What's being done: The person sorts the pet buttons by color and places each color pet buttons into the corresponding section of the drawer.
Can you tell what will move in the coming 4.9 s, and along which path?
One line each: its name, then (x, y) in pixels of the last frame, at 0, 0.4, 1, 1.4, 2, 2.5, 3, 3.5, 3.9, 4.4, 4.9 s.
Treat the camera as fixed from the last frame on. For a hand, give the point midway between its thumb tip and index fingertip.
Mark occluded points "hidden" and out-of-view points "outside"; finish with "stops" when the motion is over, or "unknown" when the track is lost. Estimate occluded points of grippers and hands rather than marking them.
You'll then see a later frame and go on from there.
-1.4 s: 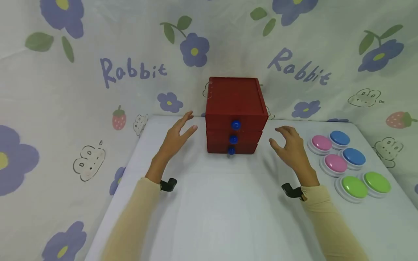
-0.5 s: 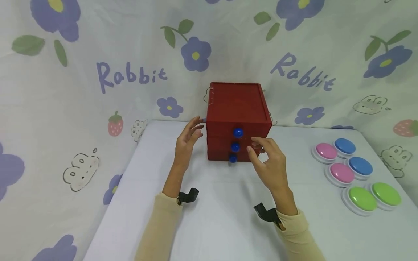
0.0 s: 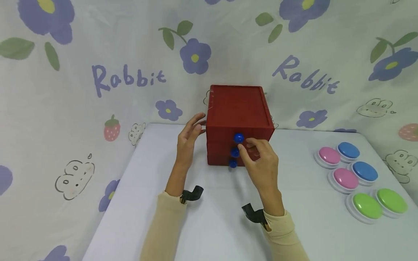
red drawer with blue knob: (239, 136) (239, 136) (239, 135) (240, 136) (240, 139) (240, 140) (241, 142) (241, 144) (242, 146) stops
right hand: (236, 145) (233, 142) (233, 142) (234, 144) (234, 148) (234, 152) (234, 156) (235, 160) (236, 166) (238, 170) (237, 175)

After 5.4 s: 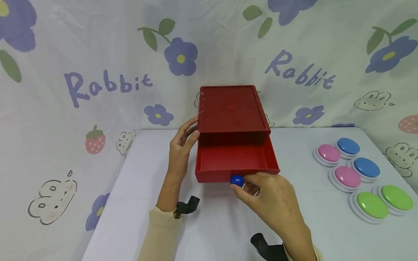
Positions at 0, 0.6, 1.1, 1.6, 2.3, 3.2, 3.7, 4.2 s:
red drawer with blue knob: (236, 158) (237, 160) (237, 163) (237, 165) (238, 167) stops
right hand: (232, 189) (232, 195) (232, 201) (232, 207) (231, 212) (236, 223) (280, 195) (355, 185)

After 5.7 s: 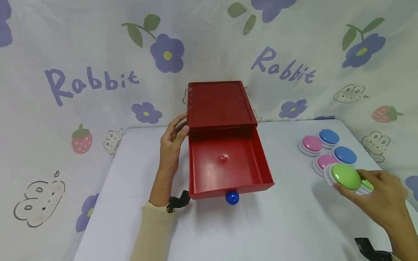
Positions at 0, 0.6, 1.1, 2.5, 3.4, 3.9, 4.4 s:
green pet button: (344, 178) (324, 162) (301, 156) (220, 162) (212, 177) stops
right hand: (343, 181) (323, 169) (300, 163) (215, 167) (253, 161) (296, 163) (328, 169)

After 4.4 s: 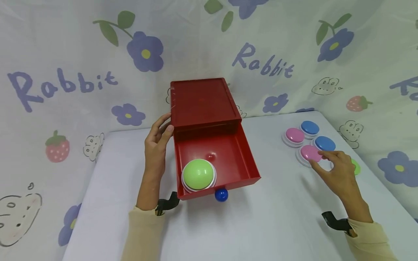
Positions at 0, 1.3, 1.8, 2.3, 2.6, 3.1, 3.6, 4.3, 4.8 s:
green pet button: (353, 167) (347, 165) (343, 161) (327, 155) (313, 150) (286, 149) (257, 149) (226, 150) (216, 156)
right hand: (309, 159) (347, 171) (343, 166) (328, 161) (314, 157) (288, 154) (263, 154) (232, 155) (238, 167)

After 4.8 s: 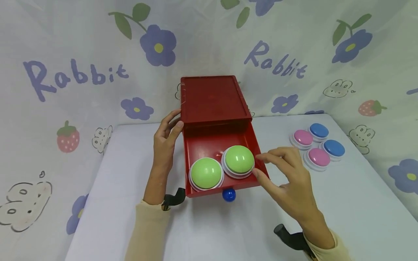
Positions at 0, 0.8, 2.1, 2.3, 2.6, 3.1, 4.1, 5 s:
red drawer with blue knob: (223, 159) (223, 159) (224, 152) (222, 149) (221, 147) (221, 147) (219, 141) (217, 133)
right hand: (249, 167) (225, 201) (223, 183) (221, 178) (220, 173) (220, 171) (217, 160) (214, 140)

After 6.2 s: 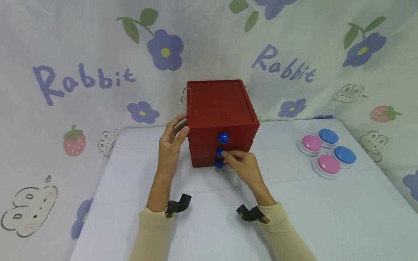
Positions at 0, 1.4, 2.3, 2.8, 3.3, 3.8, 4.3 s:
red drawer with blue knob: (221, 151) (223, 155) (224, 161) (225, 164) (225, 167) (226, 170) (227, 172)
right hand: (215, 156) (217, 167) (219, 179) (221, 185) (223, 192) (223, 197) (226, 202)

